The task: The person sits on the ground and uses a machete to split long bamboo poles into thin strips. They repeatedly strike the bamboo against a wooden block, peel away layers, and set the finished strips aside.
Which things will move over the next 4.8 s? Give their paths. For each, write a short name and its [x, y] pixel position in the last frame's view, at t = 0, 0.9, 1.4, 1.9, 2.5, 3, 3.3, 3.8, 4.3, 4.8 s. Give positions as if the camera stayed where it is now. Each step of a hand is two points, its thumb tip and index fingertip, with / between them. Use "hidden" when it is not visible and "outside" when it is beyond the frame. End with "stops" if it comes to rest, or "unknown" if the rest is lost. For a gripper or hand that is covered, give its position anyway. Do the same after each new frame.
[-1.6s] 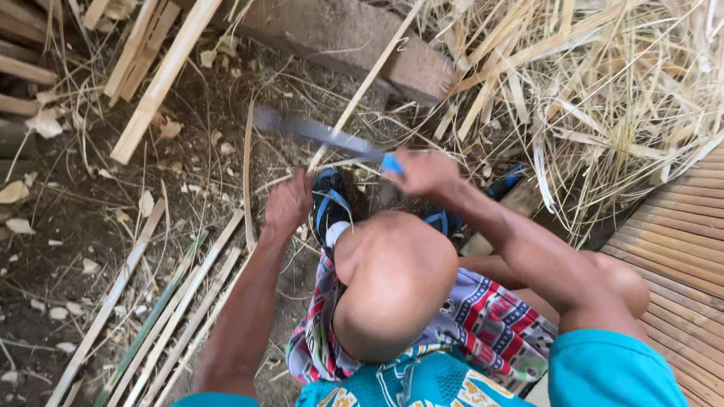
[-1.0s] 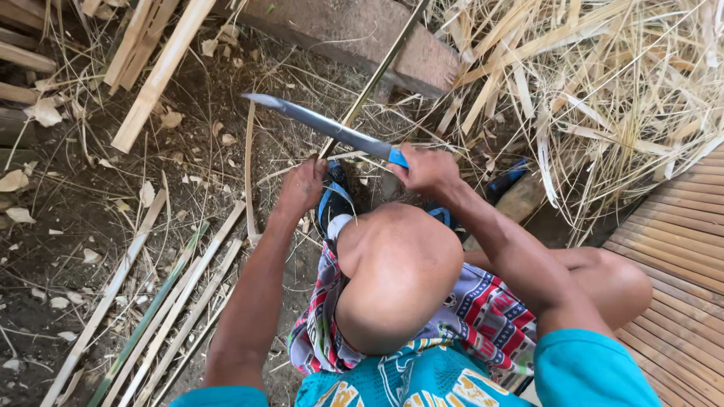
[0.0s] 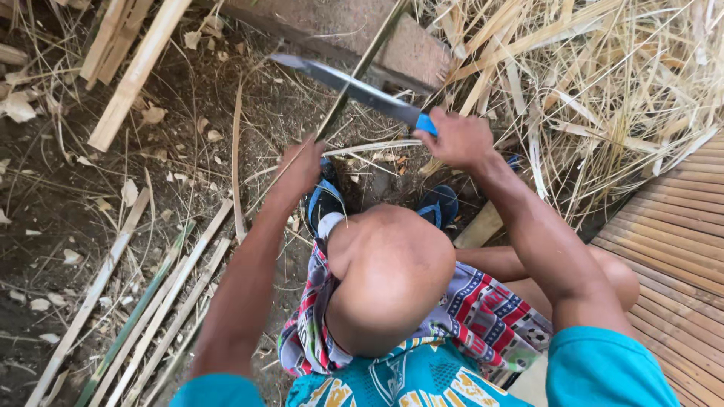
machete with blue handle: [368, 95] [404, 51] [372, 79] [324, 160] [372, 60] [394, 50] [427, 44] [392, 56] [456, 43] [435, 50]
thin green-backed bamboo strip: [320, 136] [289, 178] [294, 182] [313, 151] [302, 176] [285, 192] [314, 157] [301, 171] [322, 164] [326, 163]
left hand: [318, 149]/[313, 146] [284, 195]/[283, 188] [289, 192]/[284, 202] [306, 172]/[301, 182] [302, 185]/[295, 182] [278, 213]/[273, 206] [332, 153]/[320, 125] [300, 191]/[291, 183] [321, 176]/[321, 172] [324, 167]/[321, 175]
right hand: [423, 127]/[445, 122] [440, 109]/[463, 102] [425, 128]/[442, 122] [384, 171]/[403, 158] [413, 122]/[436, 120] [431, 112]/[447, 109] [444, 97]/[459, 104] [426, 117]/[446, 114] [477, 93]/[488, 94] [466, 113]/[475, 116]

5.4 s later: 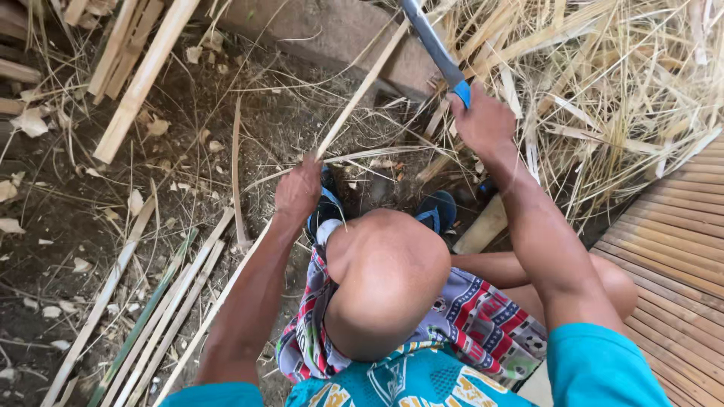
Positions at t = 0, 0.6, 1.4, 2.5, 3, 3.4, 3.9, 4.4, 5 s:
machete with blue handle: [436, 49] [346, 131] [361, 71] [390, 64] [423, 48] [500, 27] [386, 53] [401, 58] [434, 52]
thin green-backed bamboo strip: [317, 158] [323, 152] [299, 182] [298, 163] [289, 187] [286, 189] [291, 172] [286, 180] [299, 184]
left hand: [317, 164]/[309, 164] [323, 160]/[321, 162] [300, 206]/[277, 185] [296, 179]/[285, 166] [286, 206]/[276, 203] [284, 197]/[278, 200] [295, 178]/[288, 195] [281, 187]/[283, 198] [298, 190]/[294, 199]
right hand: [443, 102]/[461, 108] [409, 159]/[427, 149] [397, 130]/[415, 123] [414, 124]/[432, 118] [446, 107]/[466, 102] [502, 78]/[512, 78] [411, 106]/[430, 107] [452, 99]/[477, 89] [457, 123]/[460, 119]

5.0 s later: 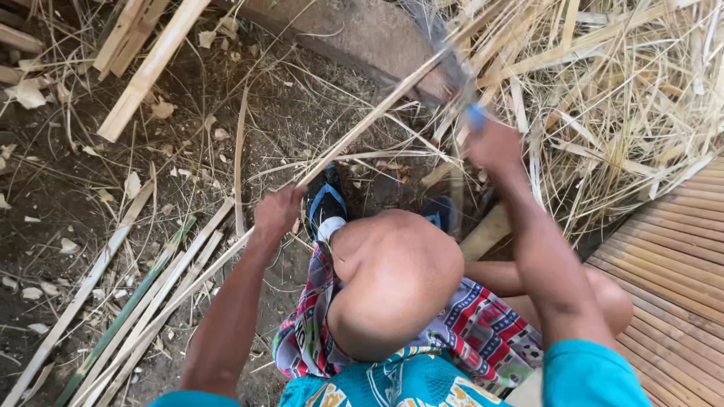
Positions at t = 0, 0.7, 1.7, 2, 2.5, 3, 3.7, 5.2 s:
machete with blue handle: [448, 59] [400, 71] [367, 109] [417, 65] [437, 45] [355, 63] [287, 135] [266, 136]
thin green-backed bamboo strip: [304, 181] [299, 176] [330, 148] [316, 163] [275, 193] [181, 266] [122, 361] [108, 353]
left hand: [303, 187]/[297, 195] [295, 184]/[287, 181] [341, 142]/[334, 134] [313, 166]/[318, 168] [318, 159]/[309, 146] [257, 185]/[245, 179] [236, 256]/[215, 247] [162, 185]/[117, 187]
right hand: [466, 130]/[468, 126] [439, 133]/[454, 127] [421, 151]/[432, 150] [439, 128]/[453, 126] [453, 109]/[472, 105] [398, 119]/[410, 111] [342, 153]/[349, 136] [315, 161]/[327, 148]

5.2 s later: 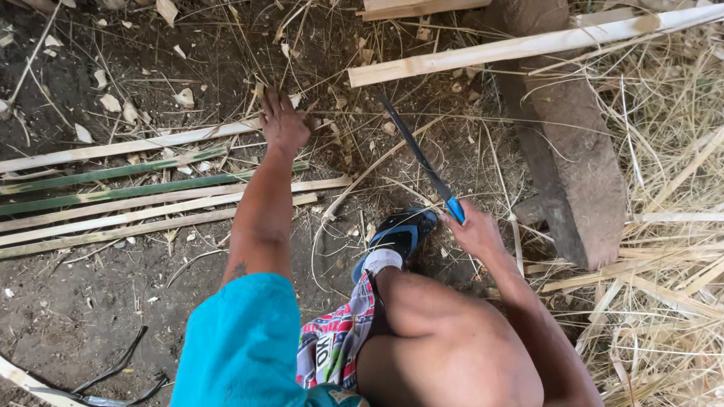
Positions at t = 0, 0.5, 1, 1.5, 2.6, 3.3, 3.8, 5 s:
machete with blue handle: [424, 162] [442, 153] [445, 160] [616, 242] [680, 325] [626, 296] [610, 281] [648, 329]
bunch of bamboo shavings: [356, 181] [356, 181] [382, 189] [585, 209] outside [687, 333] [678, 327] hidden
left hand: [308, 118]/[276, 88] [373, 135]/[341, 94] [367, 188]/[371, 178] [496, 151]/[481, 141] [592, 234]/[589, 225] [562, 231]/[556, 226] [557, 224]/[557, 215] [645, 292]/[658, 274]
right hand: [443, 217]/[460, 216] [446, 212]/[463, 215] [452, 229]/[462, 229] [556, 290]/[559, 298] [616, 358]/[636, 354] [596, 330]/[604, 328] [563, 323]/[567, 323] [585, 361]/[580, 364]

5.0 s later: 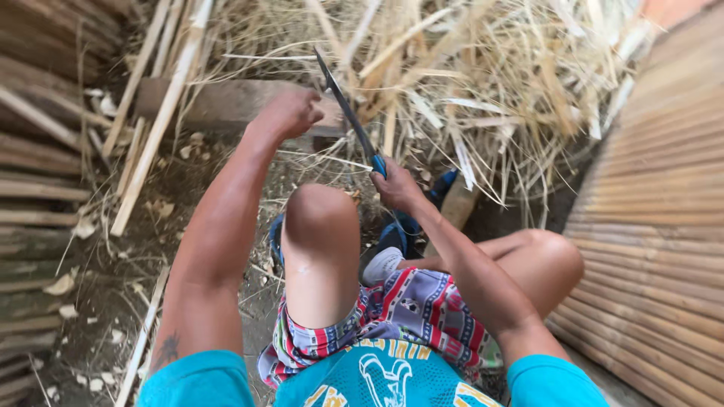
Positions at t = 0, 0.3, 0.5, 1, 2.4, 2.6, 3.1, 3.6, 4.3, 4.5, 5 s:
machete with blue handle: [354, 122] [304, 123] [279, 126] [264, 125] [269, 95] [292, 91] [314, 99] [312, 106] [287, 107] [263, 167] [275, 103]
wide pale bamboo slat: [166, 109] [166, 109] [166, 109] [166, 109] [234, 111] [267, 99] [282, 88] [276, 103] [277, 135] [275, 136] [267, 133]
left hand: [319, 117]/[317, 101] [245, 185]/[242, 179] [229, 193]/[225, 187] [184, 182]/[153, 169] [235, 176]/[225, 182] [263, 195]/[253, 198] [273, 208]/[261, 205] [269, 208]/[256, 207] [264, 241]/[249, 246] [263, 231]/[247, 234] [256, 241]/[236, 245]
right hand: [372, 174]/[379, 177] [332, 171]/[341, 174] [309, 171]/[317, 174] [291, 163]/[298, 165] [292, 157]/[297, 144] [325, 153]/[327, 132] [345, 159]/[354, 141] [351, 150]/[361, 140] [328, 131]/[345, 120] [305, 181]/[319, 165] [310, 126]/[333, 123]

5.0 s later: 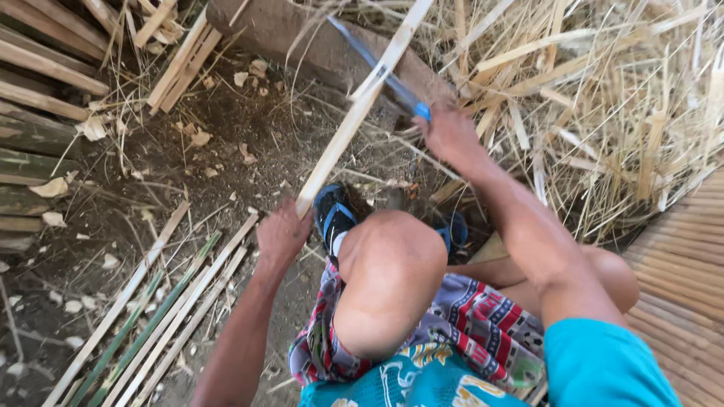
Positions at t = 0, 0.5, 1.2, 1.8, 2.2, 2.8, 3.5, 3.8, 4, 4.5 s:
machete with blue handle: [387, 77] [367, 79] [386, 78] [374, 74] [381, 76] [312, 162] [315, 154] [358, 93] [374, 104] [356, 99]
wide pale bamboo slat: [364, 104] [367, 96] [383, 107] [368, 104] [361, 119] [329, 152] [329, 158] [324, 166] [319, 171] [320, 174]
left hand: [313, 210]/[289, 206] [321, 196]/[300, 199] [324, 213]/[305, 205] [330, 186]/[313, 178] [313, 212]/[288, 194] [302, 201]/[291, 196] [322, 181]/[312, 189] [324, 192]/[310, 187] [318, 194]/[307, 188] [307, 211]/[290, 206]
right hand: [415, 115]/[435, 119] [403, 125]/[423, 115] [409, 122]/[422, 122] [401, 123]/[421, 113] [402, 119]/[421, 122] [377, 157]/[394, 154] [374, 174]/[386, 158] [391, 141]/[411, 140] [407, 139]/[418, 129] [389, 156]/[406, 153]

